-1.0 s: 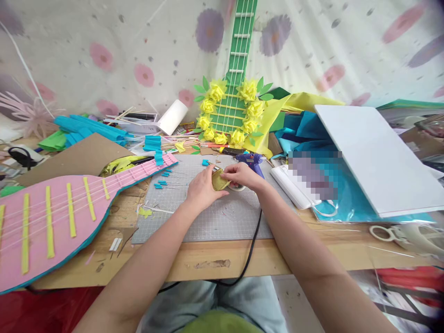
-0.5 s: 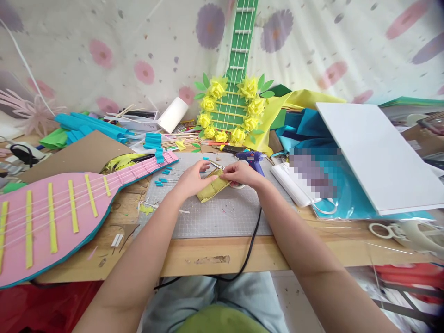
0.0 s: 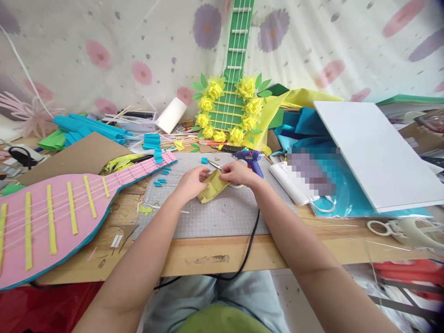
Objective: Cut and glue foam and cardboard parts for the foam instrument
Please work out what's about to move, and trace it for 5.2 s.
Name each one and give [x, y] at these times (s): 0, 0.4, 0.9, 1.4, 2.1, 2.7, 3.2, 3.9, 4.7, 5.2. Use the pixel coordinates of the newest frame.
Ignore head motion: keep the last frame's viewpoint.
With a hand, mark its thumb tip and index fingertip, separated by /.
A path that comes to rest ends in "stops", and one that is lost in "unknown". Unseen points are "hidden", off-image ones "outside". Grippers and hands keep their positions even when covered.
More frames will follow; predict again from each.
yellow foam and cardboard body with curved sides: [212, 189] [213, 189] [215, 190] [220, 185] [218, 183] [210, 175] [199, 182] [196, 190] stops
small square yellow panel: [216, 180] [220, 180] [215, 178] [218, 179] [217, 177] [209, 170] [196, 166] [204, 175] [184, 148] [187, 161]
blue hot glue gun: [250, 157] [250, 157] [250, 157] [250, 157] [250, 157] [250, 157] [250, 159] [251, 148] [243, 149] [221, 168]
left hand: [207, 185]/[211, 174] [207, 183]/[211, 173] [215, 181]/[213, 167] [226, 197]/[216, 163] [221, 194]/[213, 164] [216, 184]/[205, 157] [210, 174]/[196, 158] [195, 158]/[191, 169] [184, 147]/[180, 144] [186, 158]/[182, 157]
right hand: [222, 178]/[226, 180] [224, 175]/[227, 177] [222, 177]/[226, 179] [222, 178]/[225, 180] [220, 178]/[224, 181] [224, 159]/[224, 169] [246, 170]/[255, 165] [242, 154]/[245, 155] [239, 156]/[240, 158] [216, 176]/[217, 173]

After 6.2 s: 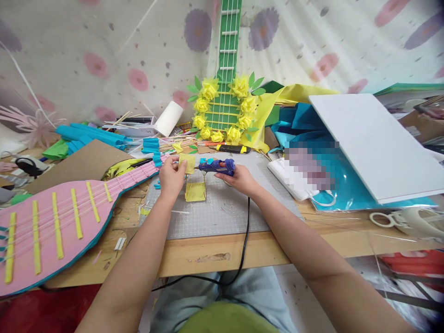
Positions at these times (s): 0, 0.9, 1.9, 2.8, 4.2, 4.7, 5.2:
yellow foam and cardboard body with curved sides: [196, 191] [196, 191] [196, 191] [196, 191] [196, 191] [198, 184] [218, 175]
small square yellow panel: [186, 164] [188, 166] [190, 167] [190, 166] [169, 162] [174, 163] [182, 163]
blue hot glue gun: [219, 166] [222, 164] [223, 164] [219, 170] [247, 154] stops
left hand: [186, 161]/[182, 160] [186, 163]/[182, 161] [187, 164]/[185, 162] [187, 163]/[184, 162] [167, 159]/[166, 159] [171, 160]/[170, 160] [179, 161]/[176, 162]
right hand: [215, 175]/[217, 171] [218, 171]/[219, 168] [218, 171]/[219, 167] [216, 179]/[215, 171] [245, 151]/[253, 147] [209, 184]/[213, 184] [225, 164]/[227, 164]

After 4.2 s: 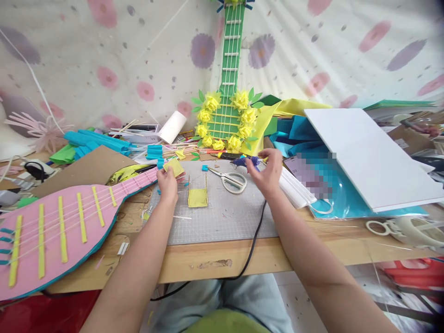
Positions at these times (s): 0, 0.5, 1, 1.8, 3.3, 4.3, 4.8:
yellow foam and cardboard body with curved sides: [198, 197] [200, 190] [220, 182] [219, 188] stops
small square yellow panel: [173, 168] [178, 169] [185, 169] [204, 184] stops
left hand: [171, 165]/[171, 166] [175, 166]/[174, 166] [183, 167]/[180, 168] [203, 182]/[198, 182] [205, 177]/[206, 179] [203, 177]/[208, 179] [202, 180]/[209, 180]
right hand: [246, 159]/[253, 156] [211, 190]/[215, 191] [227, 171]/[229, 171] [221, 180]/[224, 174] [221, 183]/[221, 177] [221, 181]/[223, 175] [221, 185]/[221, 177]

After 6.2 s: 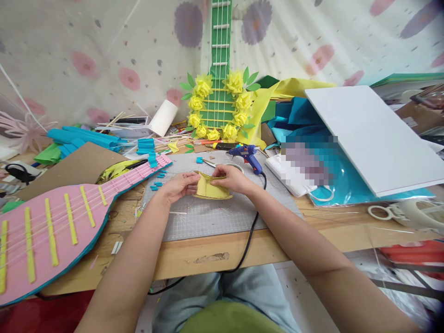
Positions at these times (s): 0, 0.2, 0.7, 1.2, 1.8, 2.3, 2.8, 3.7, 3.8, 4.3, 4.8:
yellow foam and cardboard body with curved sides: [215, 190] [215, 189] [215, 189] [216, 190] [210, 173] [214, 173] [214, 174] [212, 176] [213, 175] [215, 169] [214, 173]
small square yellow panel: [203, 185] [202, 186] [202, 187] [203, 187] [196, 174] [200, 174] [200, 177] [199, 178] [200, 177] [202, 167] [203, 166]
left hand: [202, 177]/[200, 180] [202, 180]/[202, 179] [201, 181]/[206, 177] [202, 182]/[205, 178] [196, 169]/[194, 167] [200, 175]/[203, 174] [200, 178]/[205, 176] [201, 179]/[204, 177] [200, 178]/[204, 177] [197, 176]/[203, 164] [209, 184]/[205, 163]
right hand: [212, 183]/[215, 180] [211, 183]/[215, 180] [212, 182]/[215, 179] [212, 182]/[214, 179] [214, 172]/[217, 163] [215, 175]/[219, 169] [216, 176]/[218, 171] [216, 177]/[218, 173] [216, 177]/[218, 172] [216, 172]/[219, 166] [216, 175]/[212, 170]

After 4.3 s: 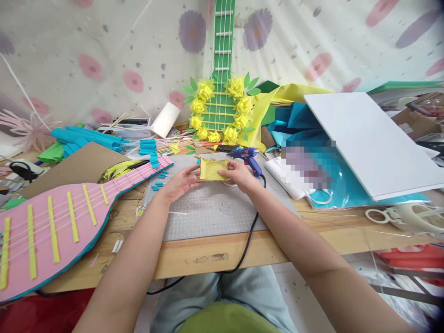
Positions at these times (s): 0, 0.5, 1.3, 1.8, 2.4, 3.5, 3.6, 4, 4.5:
left hand: [198, 176]/[204, 165] [209, 185]/[205, 164] [208, 184]/[202, 161] [206, 179]/[202, 164] [204, 179]/[199, 162] [207, 173]/[213, 164] [208, 176]/[214, 165] [208, 176]/[213, 164] [203, 178]/[202, 158]
right hand: [216, 173]/[220, 167] [216, 176]/[213, 171] [215, 175]/[212, 170] [216, 171]/[214, 172] [216, 173]/[220, 168] [215, 177]/[216, 171] [216, 177]/[217, 171] [217, 177]/[218, 171] [219, 167]/[228, 163]

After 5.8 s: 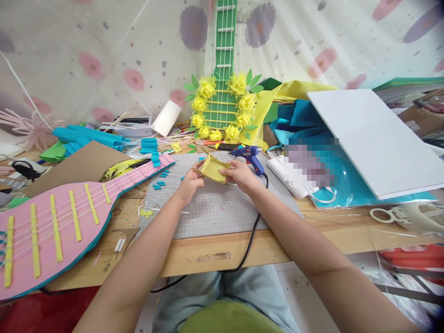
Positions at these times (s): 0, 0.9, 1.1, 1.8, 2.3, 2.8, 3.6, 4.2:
yellow foam and cardboard body with curved sides: [216, 170] [217, 170] [216, 169] [219, 164] [208, 173] [213, 186] stops
small square yellow panel: [206, 164] [207, 163] [206, 162] [212, 154] [199, 163] [211, 174] stops
left hand: [204, 185]/[209, 157] [206, 186]/[203, 152] [204, 185]/[199, 151] [204, 186]/[202, 151] [195, 164]/[190, 159] [207, 174]/[205, 166] [206, 172]/[205, 168] [207, 171]/[208, 165]

